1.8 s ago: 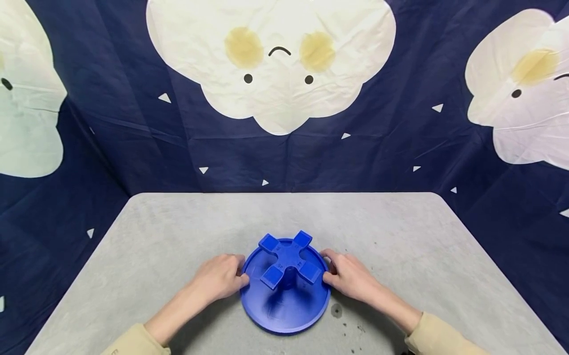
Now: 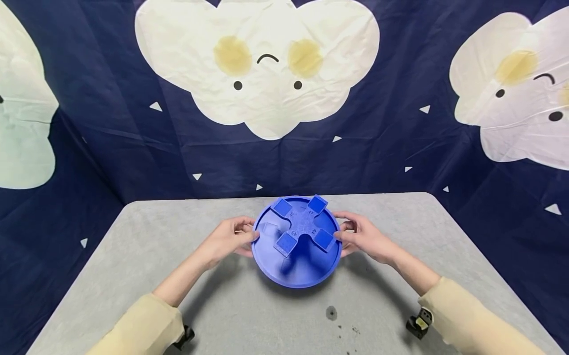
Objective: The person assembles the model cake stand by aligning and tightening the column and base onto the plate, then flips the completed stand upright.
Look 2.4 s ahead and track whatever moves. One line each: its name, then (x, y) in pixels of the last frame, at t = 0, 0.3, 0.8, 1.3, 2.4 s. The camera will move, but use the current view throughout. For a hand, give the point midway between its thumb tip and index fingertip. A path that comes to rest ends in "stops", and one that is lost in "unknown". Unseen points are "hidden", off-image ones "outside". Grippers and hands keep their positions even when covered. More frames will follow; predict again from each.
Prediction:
blue model cake stand: (297, 241) (297, 233) (298, 225) (299, 221) hidden
left hand: (251, 231) (252, 223) (253, 214) (253, 208) unknown
right hand: (324, 227) (325, 220) (327, 213) (331, 209) unknown

